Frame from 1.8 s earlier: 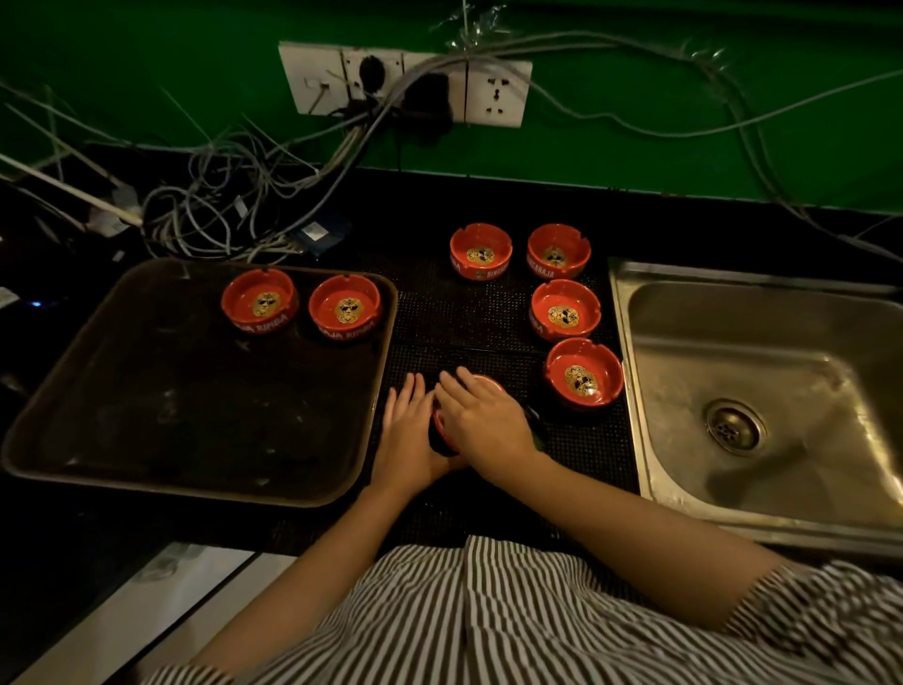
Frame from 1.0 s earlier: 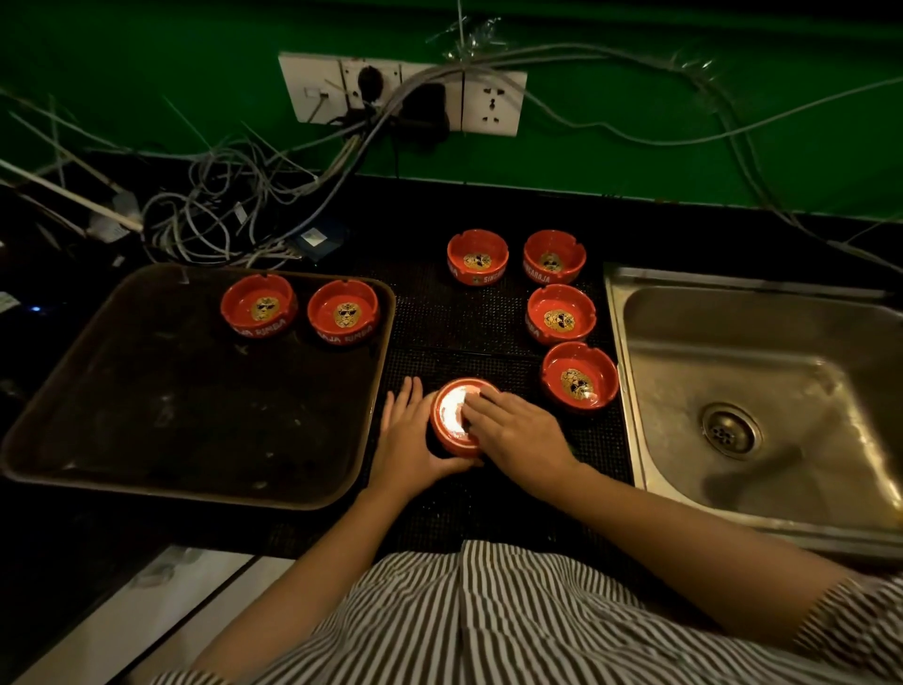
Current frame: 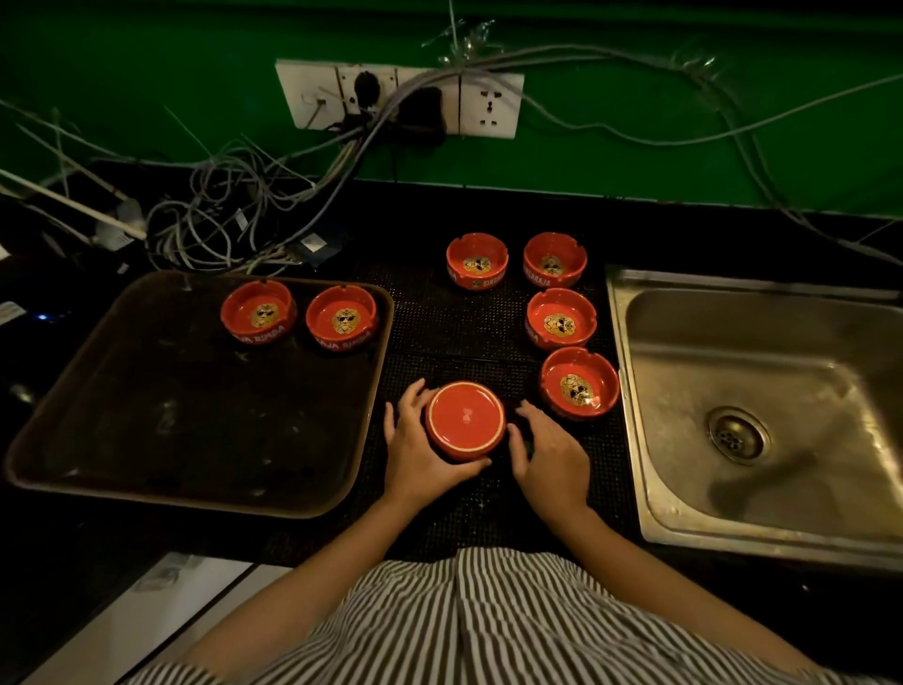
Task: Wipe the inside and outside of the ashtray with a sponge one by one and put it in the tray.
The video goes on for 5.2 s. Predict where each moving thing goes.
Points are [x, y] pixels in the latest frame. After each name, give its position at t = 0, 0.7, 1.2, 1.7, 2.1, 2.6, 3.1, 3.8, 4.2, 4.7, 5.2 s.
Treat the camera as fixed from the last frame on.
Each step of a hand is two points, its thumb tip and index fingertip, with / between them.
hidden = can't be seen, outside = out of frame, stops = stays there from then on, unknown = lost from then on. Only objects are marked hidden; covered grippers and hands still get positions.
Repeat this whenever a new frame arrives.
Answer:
red ashtray: [466, 419] [445, 391] [452, 399] [441, 398] [417, 401] [174, 331] [176, 301] stops
red ashtray: [578, 383] [578, 383] [578, 383] [578, 383] [578, 383] [578, 383] [578, 383] [578, 383] [576, 382] [530, 393] [483, 439]
green sponge: hidden hidden hidden hidden [523, 453] [476, 385] [474, 393] [551, 449] [598, 486] [598, 480] [529, 445]
left hand: [490, 461]/[424, 382] [480, 416]/[422, 345] [450, 441]/[461, 354] [490, 429]/[415, 362] [451, 434]/[384, 358] [217, 349]/[131, 309] [208, 318]/[145, 274] [389, 368]/[375, 325] [582, 421]/[537, 346] [555, 433]/[505, 357] [509, 496]/[448, 398]
right hand: [511, 434]/[517, 413] [507, 439]/[510, 429] [507, 440]/[509, 430] [506, 439]/[508, 422] [518, 463]/[518, 429] [462, 391]/[480, 370] [449, 405]/[481, 369] [539, 471]/[552, 421] [576, 495]/[605, 453] [598, 496]/[610, 455] [520, 451]/[538, 410]

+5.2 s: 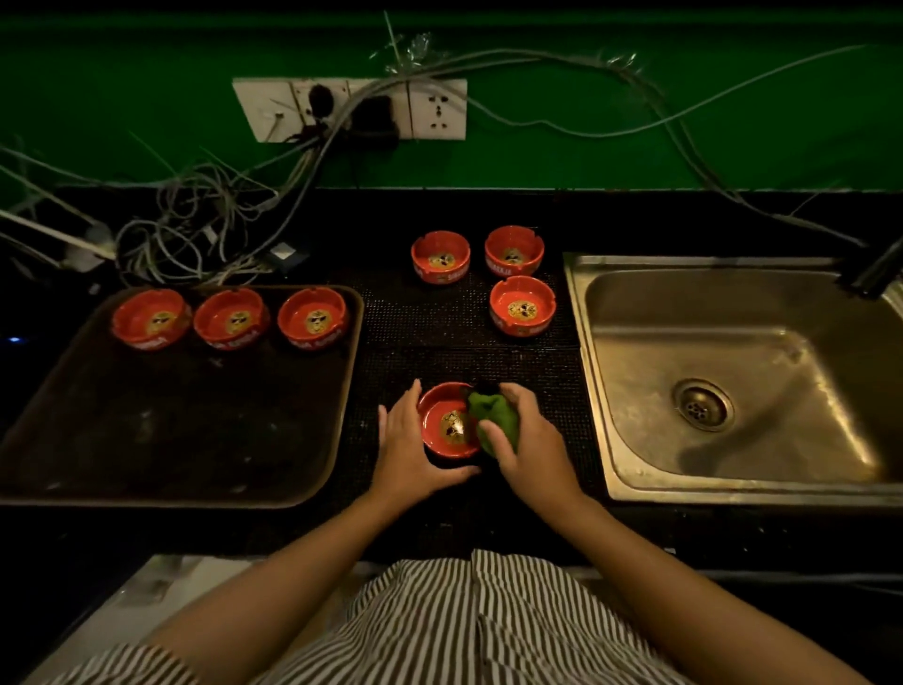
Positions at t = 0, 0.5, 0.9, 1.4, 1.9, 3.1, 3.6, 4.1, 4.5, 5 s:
red ashtray: [453, 419] [451, 416] [446, 417] [450, 412] [455, 410] [458, 408] [463, 406] [458, 405] stops
green sponge: [494, 418] [442, 417] [438, 412] [441, 415] [440, 416] [448, 406] [442, 403] stops
left hand: [479, 469]/[417, 383] [468, 455]/[430, 392] [468, 453]/[418, 386] [455, 452]/[444, 372] [462, 442]/[424, 387] [466, 449]/[452, 368] [477, 435]/[435, 383] [470, 426]/[423, 377] [463, 435]/[433, 366] [469, 435]/[430, 371]
right hand: [485, 423]/[500, 385] [448, 430]/[442, 389] [443, 417]/[449, 381] [453, 426]/[436, 395] [444, 424]/[434, 396] [463, 422]/[441, 410] [449, 419]/[440, 411] [439, 417]/[438, 409] [444, 410]/[435, 385] [445, 410]/[432, 393]

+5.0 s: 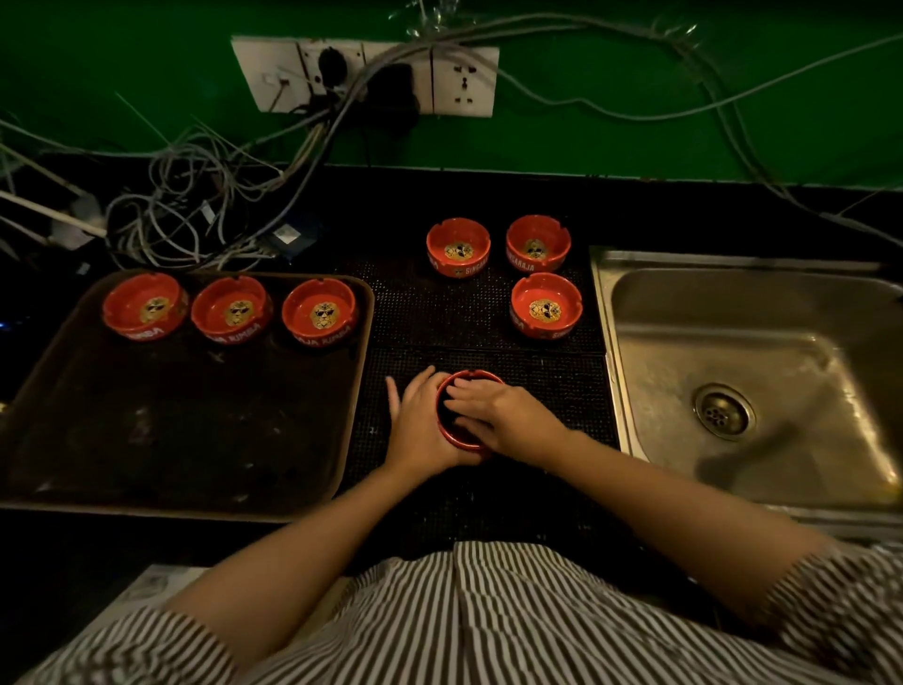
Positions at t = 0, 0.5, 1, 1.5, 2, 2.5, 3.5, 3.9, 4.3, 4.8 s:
left hand: [487, 450]/[446, 376] [467, 421]/[433, 382] [482, 438]/[432, 376] [475, 471]/[465, 376] [482, 456]/[451, 378] [466, 429]/[436, 393] [473, 459]/[455, 371] [464, 428]/[430, 387] [472, 465]/[452, 378] [477, 455]/[445, 380]
right hand: [462, 420]/[448, 401] [456, 415]/[452, 392] [452, 418]/[448, 396] [460, 444]/[442, 422] [452, 431]/[444, 407] [453, 427]/[449, 401] [453, 433]/[437, 410] [449, 421]/[449, 394] [456, 444]/[435, 424] [449, 436]/[436, 412]

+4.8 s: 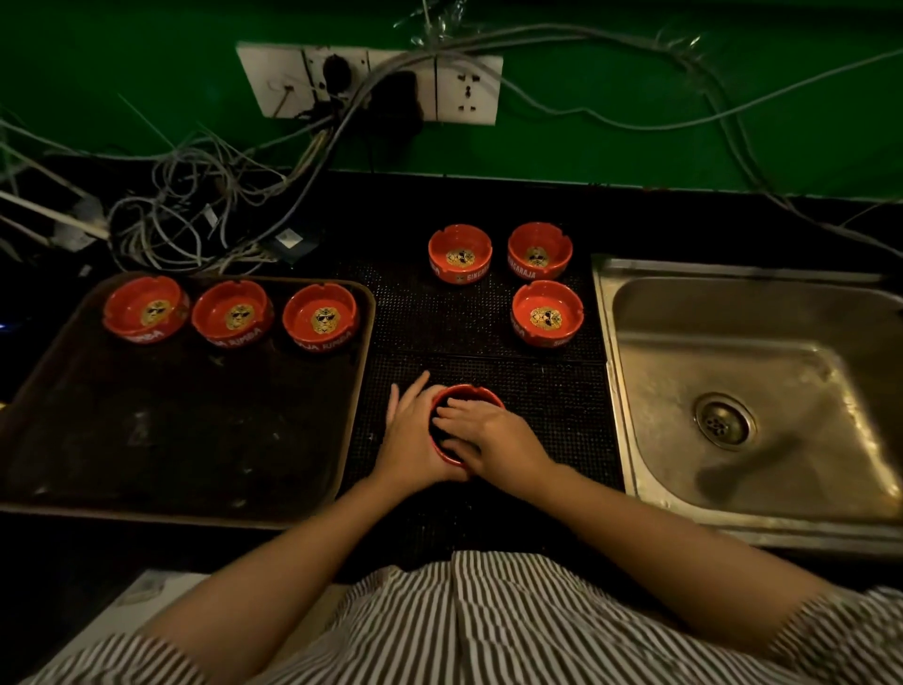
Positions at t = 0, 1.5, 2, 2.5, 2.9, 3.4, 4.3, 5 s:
red ashtray: [466, 424] [470, 424] [479, 421] [504, 395] [462, 433] stops
green sponge: [449, 429] [453, 427] [557, 416] [552, 408] [548, 402] [459, 425] [437, 447] [479, 423]
left hand: [477, 464]/[445, 387] [471, 474]/[470, 379] [501, 463]/[490, 370] [520, 435]/[490, 359] [471, 483]/[435, 392] [471, 478]/[438, 393] [461, 468]/[436, 394] [471, 479]/[438, 391]
right hand: [449, 444]/[436, 419] [471, 447]/[452, 439] [562, 409]/[555, 390] [548, 420]/[554, 396] [534, 401]/[537, 370] [460, 461]/[449, 442] [447, 469]/[439, 446] [485, 439]/[480, 419]

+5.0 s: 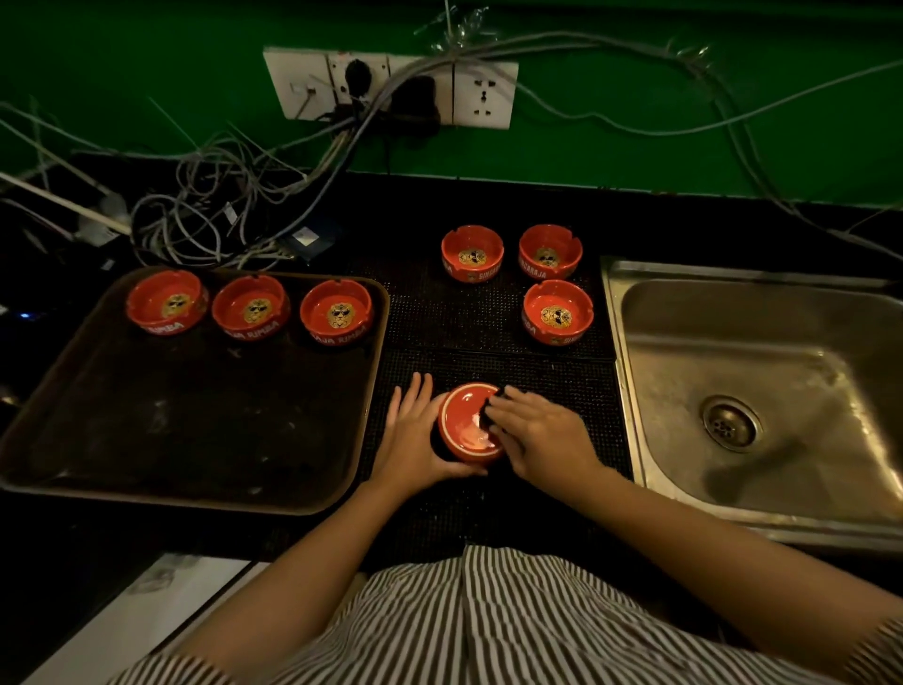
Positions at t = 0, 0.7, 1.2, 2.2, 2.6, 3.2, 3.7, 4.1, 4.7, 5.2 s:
red ashtray: [474, 421] [472, 424] [471, 423] [478, 421] [466, 412] [469, 419] [447, 414] [238, 382] [152, 364] [136, 370]
green sponge: [491, 415] [459, 403] hidden hidden hidden hidden [572, 409] [455, 406] [458, 410] [542, 386]
left hand: [484, 470]/[450, 385] [480, 464]/[450, 386] [484, 466]/[448, 385] [491, 473]/[439, 374] [496, 450]/[430, 369] [476, 463]/[504, 349] [483, 454]/[425, 364] [271, 408]/[173, 351] [176, 376]/[84, 335] [245, 356]/[155, 297]
right hand: [497, 431]/[492, 412] [461, 430]/[459, 406] [466, 450]/[465, 405] [544, 404]/[542, 381] [566, 405]/[566, 389] [567, 405]/[565, 387] [566, 413]/[566, 385] [445, 407]/[448, 374] [445, 421]/[457, 384] [530, 391]/[537, 359]

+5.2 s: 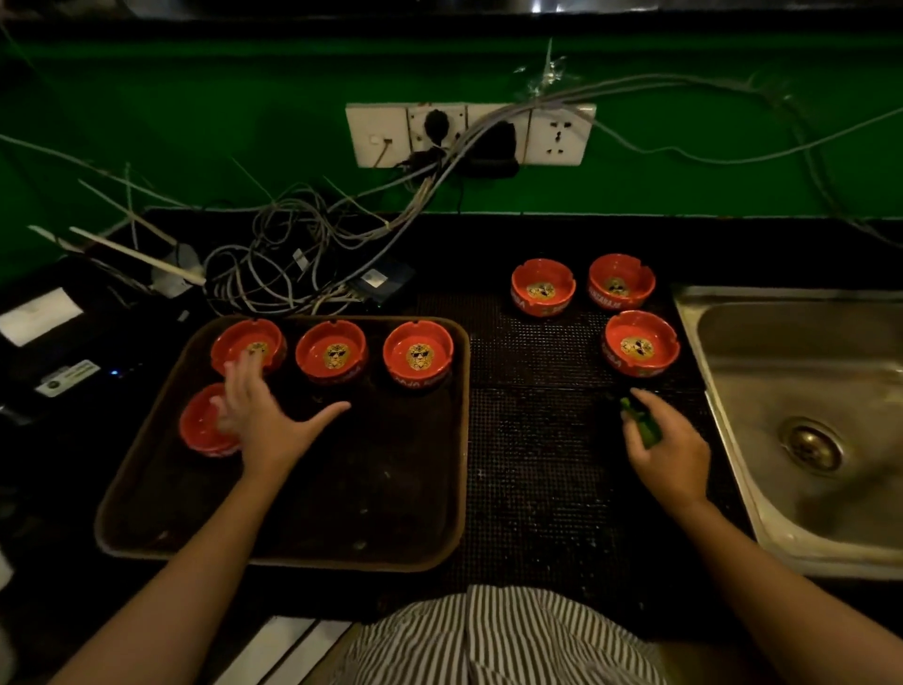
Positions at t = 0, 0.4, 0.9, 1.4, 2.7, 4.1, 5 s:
red ashtray: [641, 343] [641, 343] [640, 342] [584, 401] [580, 452] [587, 460] [590, 452]
green sponge: [642, 422] [662, 426] [661, 425] [661, 426] [565, 453] [574, 467] [570, 455]
left hand: [342, 405]/[255, 351] [567, 382]/[535, 325] [667, 372]/[611, 313] [612, 441]/[555, 364] [598, 500]/[562, 407] [604, 508]/[577, 412] [583, 469]/[554, 418]
right hand: [628, 427]/[634, 395] [652, 427]/[662, 405] [661, 434]/[658, 407] [659, 427]/[662, 401] [578, 471]/[564, 444] [588, 475]/[569, 451] [581, 472]/[570, 450]

